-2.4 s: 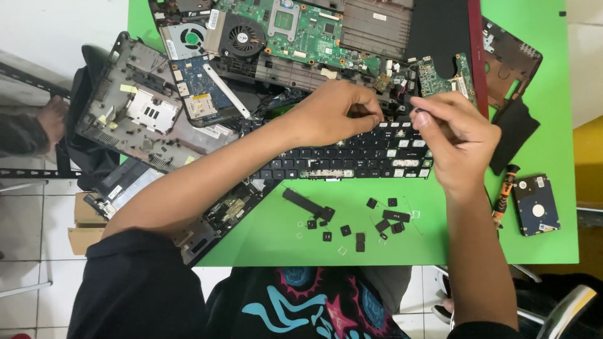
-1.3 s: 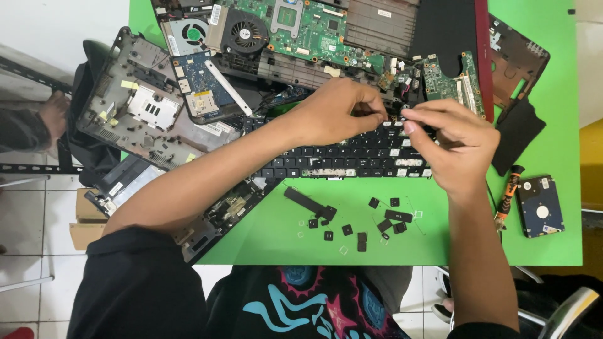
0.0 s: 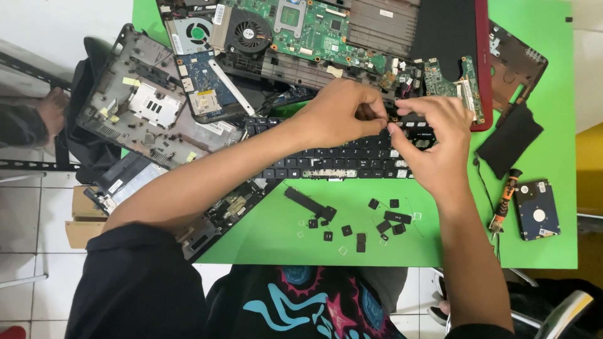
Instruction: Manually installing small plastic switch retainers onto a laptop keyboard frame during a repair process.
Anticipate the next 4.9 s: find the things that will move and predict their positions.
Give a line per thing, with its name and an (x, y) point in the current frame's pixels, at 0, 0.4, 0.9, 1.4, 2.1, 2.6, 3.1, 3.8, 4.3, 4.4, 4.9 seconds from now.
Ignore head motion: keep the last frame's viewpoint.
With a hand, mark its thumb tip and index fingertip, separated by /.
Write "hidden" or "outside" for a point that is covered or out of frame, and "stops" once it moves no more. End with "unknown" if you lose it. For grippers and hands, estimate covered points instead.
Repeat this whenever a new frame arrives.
small black keycap: (393, 120) (392, 124) (388, 125) (343, 171) (285, 230) stops
small black keycap: hidden hidden hidden hidden hidden (383, 132) (388, 121) (403, 116) (412, 112) (413, 111) (396, 117)
left hand: (385, 124)/(382, 122) (391, 129)/(377, 126) (386, 131)/(376, 133) (379, 116)/(368, 119) (372, 116)/(365, 122) (378, 109)/(360, 121) (376, 111)/(367, 121) (378, 114)/(371, 123) (381, 111)/(390, 115) (384, 113)/(395, 115) (380, 115)/(385, 123)
right hand: (392, 123)/(397, 108) (392, 127)/(394, 130) (387, 128)/(391, 132) (381, 179)/(384, 165) (318, 215)/(319, 210) (385, 131)/(387, 129) (392, 123)/(394, 117) (398, 121)/(408, 101) (418, 108)/(427, 91) (420, 107)/(420, 104) (398, 113)/(402, 115)

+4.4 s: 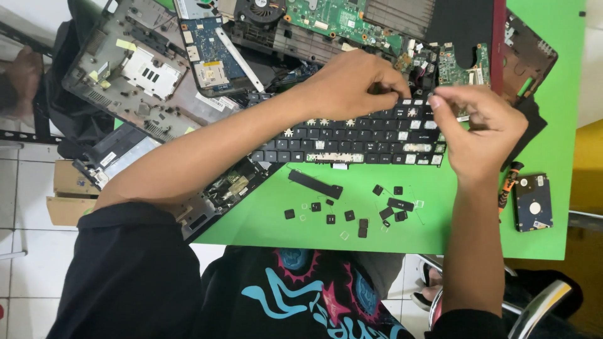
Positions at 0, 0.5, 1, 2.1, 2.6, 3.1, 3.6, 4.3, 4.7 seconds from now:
black laptop keyboard: (347, 132) (348, 133) (346, 132) (339, 145) stops
small black keycap: (431, 96) (412, 101) (407, 105) (400, 112) (398, 114) (395, 116) (397, 113) (395, 117) (394, 117)
left hand: (400, 96)/(411, 99) (397, 98)/(400, 107) (397, 100)/(401, 107) (397, 118)/(379, 124) (395, 121)/(389, 121) (395, 110)/(382, 125) (394, 119)/(388, 123) stops
right hand: (438, 92)/(440, 88) (414, 98)/(419, 100) (411, 101)/(415, 103) (398, 114)/(400, 123) (398, 119)/(398, 124) (398, 121)/(396, 122) (399, 116)/(399, 124) (395, 121)/(393, 124) (396, 121)/(395, 124)

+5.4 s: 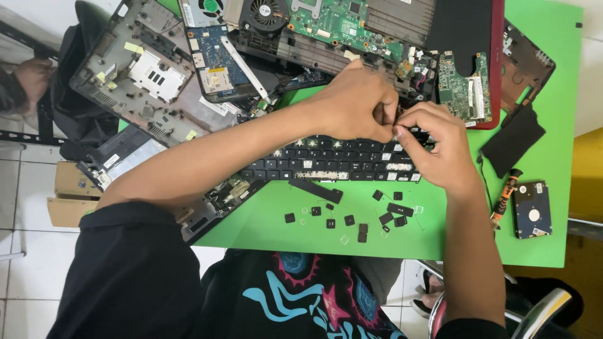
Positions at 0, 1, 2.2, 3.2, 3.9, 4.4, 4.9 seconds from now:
left hand: (394, 139)/(385, 130) (390, 128)/(388, 126) (399, 125)/(388, 124) (394, 122)/(388, 126) (393, 122)/(394, 124) (395, 121)/(395, 123) (395, 127)/(390, 126)
right hand: (395, 127)/(397, 135) (396, 123)/(397, 122) (401, 120)/(400, 122) (406, 117)/(400, 116) (401, 119)/(398, 117) (401, 121)/(402, 118) (402, 120)/(402, 120)

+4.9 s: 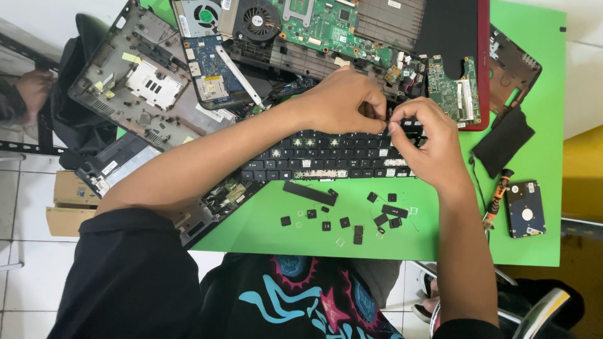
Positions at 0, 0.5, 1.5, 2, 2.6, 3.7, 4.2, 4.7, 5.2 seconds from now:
small black keycap: (389, 122) (389, 121) (384, 143) (387, 157) hidden (416, 120) (412, 123) (400, 126) (393, 129)
left hand: (386, 129)/(381, 129) (388, 124)/(377, 130) (384, 129)/(370, 130) (385, 124)/(369, 127) (385, 124)/(365, 127) (381, 124)/(386, 122) (391, 132)/(374, 125) (386, 129)/(372, 126) (385, 126)/(370, 130)
right hand: (393, 122)/(393, 122) (393, 125)/(391, 110) (387, 143)/(389, 139) (391, 157)/(389, 156) (340, 203)/(326, 192) (420, 121)/(418, 112) (418, 125)/(410, 115) (403, 128)/(405, 121) (395, 130)/(397, 123)

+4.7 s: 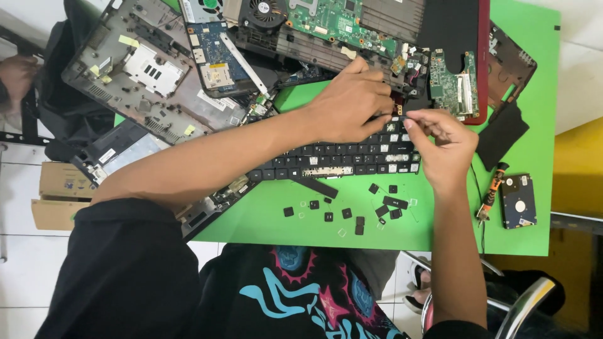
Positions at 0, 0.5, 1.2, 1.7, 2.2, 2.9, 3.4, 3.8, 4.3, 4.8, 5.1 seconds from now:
small black keycap: (405, 118) (398, 121) (395, 121) (408, 117) (412, 118) (411, 145) (404, 172) stops
left hand: (391, 121)/(377, 118) (391, 117)/(375, 121) (389, 124)/(381, 120) (390, 174)/(395, 180) (364, 144)/(367, 117) (364, 153)/(393, 126) (376, 169)/(394, 151) (377, 166)/(397, 150) stops
right hand: (408, 120)/(410, 113) (400, 121)/(402, 114) (396, 121)/(397, 121) (410, 118)/(412, 112) (411, 126)/(418, 111) (409, 156)/(413, 137) (400, 176)/(410, 167) (402, 176)/(416, 167) (404, 178)/(411, 175) (418, 175)/(414, 165) (407, 181)/(412, 170)

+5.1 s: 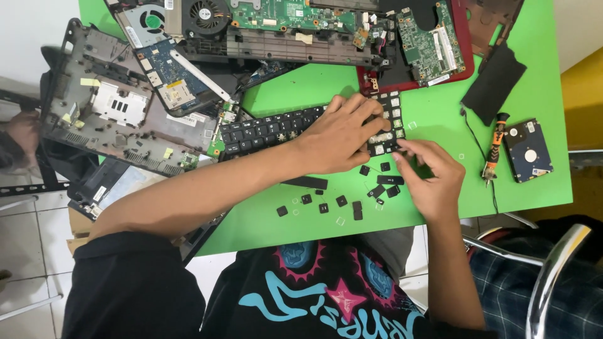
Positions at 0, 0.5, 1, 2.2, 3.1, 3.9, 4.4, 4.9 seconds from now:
left hand: (363, 146)/(378, 131) (363, 145)/(378, 131) (367, 141)/(380, 131) (370, 145)/(378, 144) (373, 151)/(384, 153) (375, 154)/(385, 152) (370, 155)/(384, 154) (376, 152)/(383, 152)
right hand: (396, 156)/(398, 145) (397, 150)/(394, 147) (399, 149)/(398, 144) (399, 150)/(399, 147) (400, 150)/(399, 147) (399, 151)/(403, 141) (397, 147)/(404, 115) (400, 158)/(406, 111)

